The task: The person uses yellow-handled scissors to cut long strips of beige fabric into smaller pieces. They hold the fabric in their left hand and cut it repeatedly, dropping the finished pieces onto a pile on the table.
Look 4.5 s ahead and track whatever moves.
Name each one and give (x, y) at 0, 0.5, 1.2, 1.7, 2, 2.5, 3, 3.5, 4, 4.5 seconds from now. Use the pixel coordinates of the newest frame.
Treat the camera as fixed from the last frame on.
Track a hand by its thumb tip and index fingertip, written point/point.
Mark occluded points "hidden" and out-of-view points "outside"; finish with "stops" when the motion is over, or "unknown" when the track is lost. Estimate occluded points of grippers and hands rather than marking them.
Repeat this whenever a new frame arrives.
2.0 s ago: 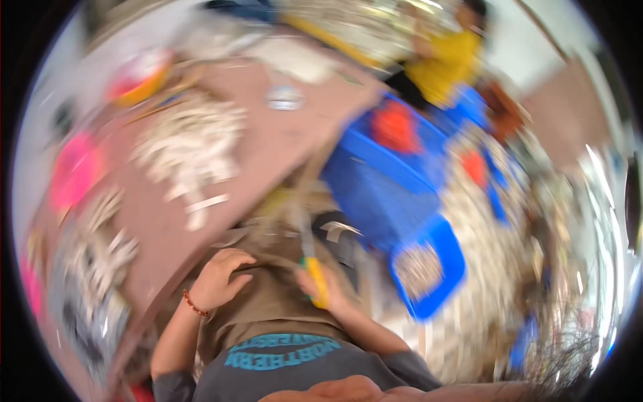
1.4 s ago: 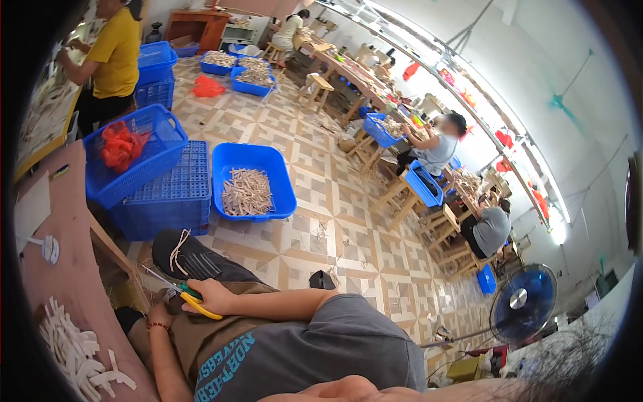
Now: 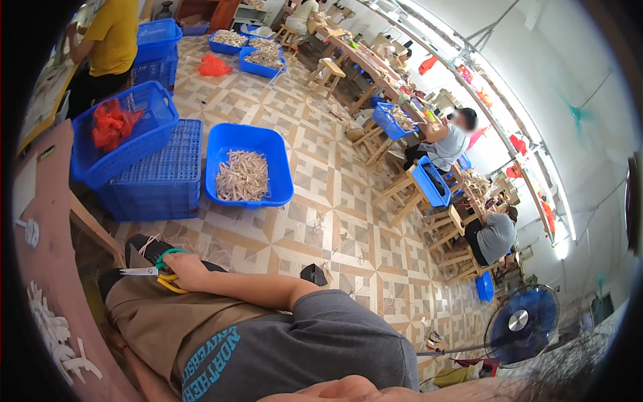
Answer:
yellow and green handled scissors: (161, 272) (148, 239) (138, 249) (127, 254) (129, 250) (129, 252) (129, 251) (129, 250) (135, 252) (142, 253)
left hand: (101, 311)/(105, 306) (123, 346)/(125, 339) (118, 303)/(102, 290) (114, 313)/(99, 303) (114, 313)/(100, 304) (114, 316)/(100, 306) stops
right hand: (171, 277)/(171, 264) (155, 245)/(157, 235) (132, 263)/(137, 255) (125, 275)/(130, 267) stops

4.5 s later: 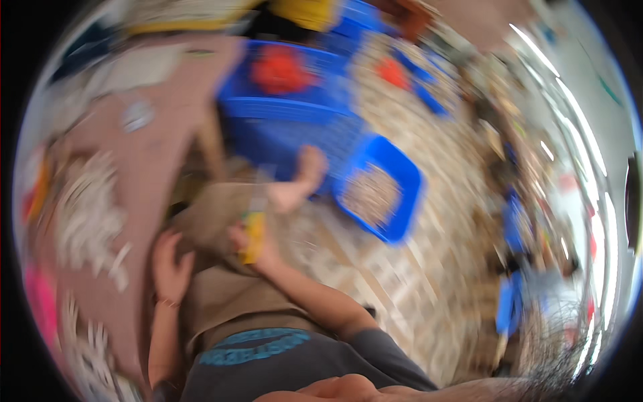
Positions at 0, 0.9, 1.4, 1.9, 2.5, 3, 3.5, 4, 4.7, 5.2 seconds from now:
yellow and green handled scissors: (255, 223) (256, 214) (250, 220) (240, 237) (238, 282) (232, 284) (235, 287) (239, 289) (247, 290) (250, 291)
beige fabric strap with cross tabs: hidden hidden (72, 226) (188, 248) (160, 248) (154, 254) (154, 253) (155, 251) (157, 253) (159, 255)
left hand: (186, 256)/(178, 236) (88, 229)/(81, 218) (77, 232)/(74, 227) (187, 273)/(179, 263) (180, 247)/(170, 229) (179, 254)/(165, 234) (180, 256)/(166, 236) (181, 257)/(168, 236) (186, 269)/(175, 249) (189, 279)/(180, 255)
right hand: (235, 230)/(237, 229) (239, 226)/(245, 219) (235, 232)/(239, 226) (217, 260)/(225, 245) (249, 295)/(233, 298) (244, 301)/(235, 302) (255, 302)/(241, 307) (256, 303)/(248, 311) (255, 307)/(261, 307) (253, 312)/(266, 309)

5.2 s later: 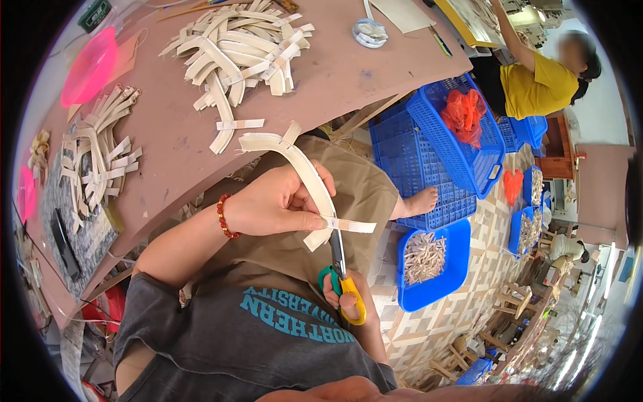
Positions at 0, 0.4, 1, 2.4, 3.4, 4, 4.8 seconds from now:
beige fabric strap with cross tabs: (308, 175) (317, 177) (320, 182) (327, 186) (331, 199) (332, 212) (333, 218)
left hand: (321, 226)/(331, 197) (323, 223)/(333, 195) (326, 227)/(334, 197) (327, 207)/(337, 189) (328, 203)/(335, 193) (326, 214)/(334, 199) (329, 220)/(339, 206)
right hand: (336, 295)/(332, 293) (336, 294)/(325, 286) (339, 296)/(326, 286) (325, 287)/(320, 280) (324, 283)/(320, 283) (323, 287)/(321, 280) (335, 291)/(322, 285)

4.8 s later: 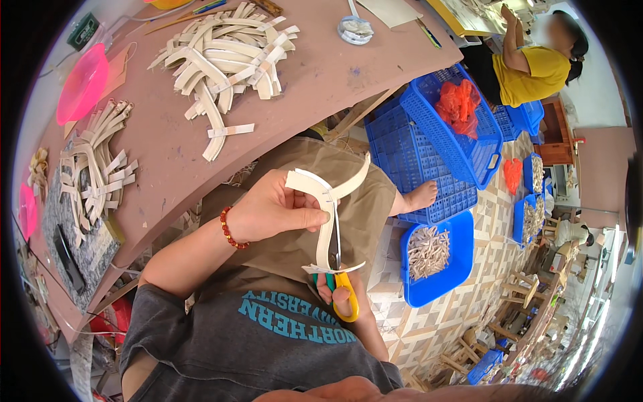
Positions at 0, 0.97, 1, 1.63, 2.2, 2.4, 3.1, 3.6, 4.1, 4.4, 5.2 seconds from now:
yellow and green handled scissors: (339, 270) (332, 276) (332, 276) (333, 277) (332, 278) (337, 271) (339, 270) (342, 268) (340, 269) (337, 268) (354, 250)
beige fabric strap with cross tabs: (327, 217) (311, 230) (311, 230) (310, 232) (304, 237) (318, 230) (319, 236) (313, 236) (306, 245) (302, 250) (254, 199)
left hand: (323, 220)/(332, 205) (306, 220)/(301, 221) (306, 220)/(299, 222) (309, 226)/(301, 227) (303, 225)/(298, 229) (321, 215)/(331, 193) (324, 227)/(328, 190) (326, 217)/(325, 186) (322, 227)/(321, 193) (321, 234)/(321, 201) (279, 154)/(304, 146)
right hand: (334, 290)/(322, 285) (319, 298)/(321, 295) (319, 299)/(320, 295) (320, 297)/(327, 286) (320, 299)/(327, 289) (323, 289)/(327, 283) (344, 297)/(324, 277) (334, 286)/(327, 284) (337, 291)/(327, 285) (339, 294)/(325, 281) (362, 262)/(333, 259)

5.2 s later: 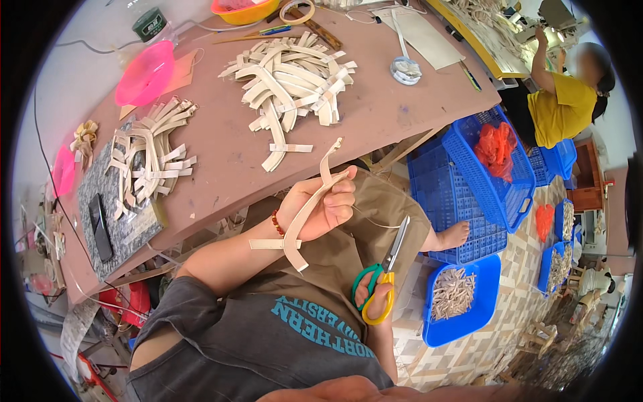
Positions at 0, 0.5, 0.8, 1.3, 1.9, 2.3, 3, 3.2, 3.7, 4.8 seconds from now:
yellow and green handled scissors: (386, 273) (389, 279) (385, 283) (380, 277) (377, 274) (368, 274) (358, 277) (365, 278) (361, 279) (362, 285)
beige fabric strap with cross tabs: (305, 211) (302, 217) (298, 220) (156, 154) (141, 154) stops
beige fabric strap with cross tabs: (275, 128) (275, 128) (275, 128) (275, 128) (275, 126) (275, 184) (327, 180) (318, 173) (325, 182) (330, 190)
left hand: (334, 175)/(356, 171) (330, 181)/(353, 175) (328, 183)/(353, 177) (141, 121)/(148, 104) (289, 134)/(266, 113) (279, 187)/(293, 181) (350, 201)/(335, 152) (340, 189)/(320, 145) (345, 197)/(325, 150) (352, 210)/(349, 171)
right hand: (392, 284)/(364, 281) (388, 294)/(370, 279) (372, 290)/(367, 287) (363, 285)/(363, 283) (359, 283)/(360, 284) (354, 283)/(352, 280) (344, 289)/(345, 286) (359, 298)/(348, 290) (357, 301)/(345, 284) (360, 301)/(347, 301)

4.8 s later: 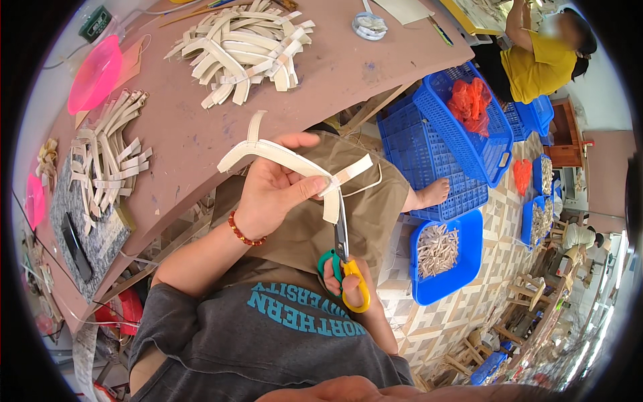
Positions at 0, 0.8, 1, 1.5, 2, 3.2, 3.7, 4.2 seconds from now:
beige fabric strap with cross tabs: (292, 161) (275, 183) (273, 181) (268, 190) (308, 170) (312, 169) (322, 165) (333, 179)
left hand: (320, 179)/(313, 136) (315, 206)/(318, 209) (315, 206)/(317, 212) (303, 221)/(310, 222) (324, 215)/(326, 185) (322, 218)/(329, 190) (328, 198)/(332, 180) (334, 209)/(331, 193)
right hand: (344, 277)/(331, 277) (342, 283)/(332, 283) (341, 283)/(333, 285) (331, 289)/(337, 280) (341, 286)/(336, 282) (333, 283)/(335, 283) (340, 282)/(333, 270) (354, 285)/(326, 269)

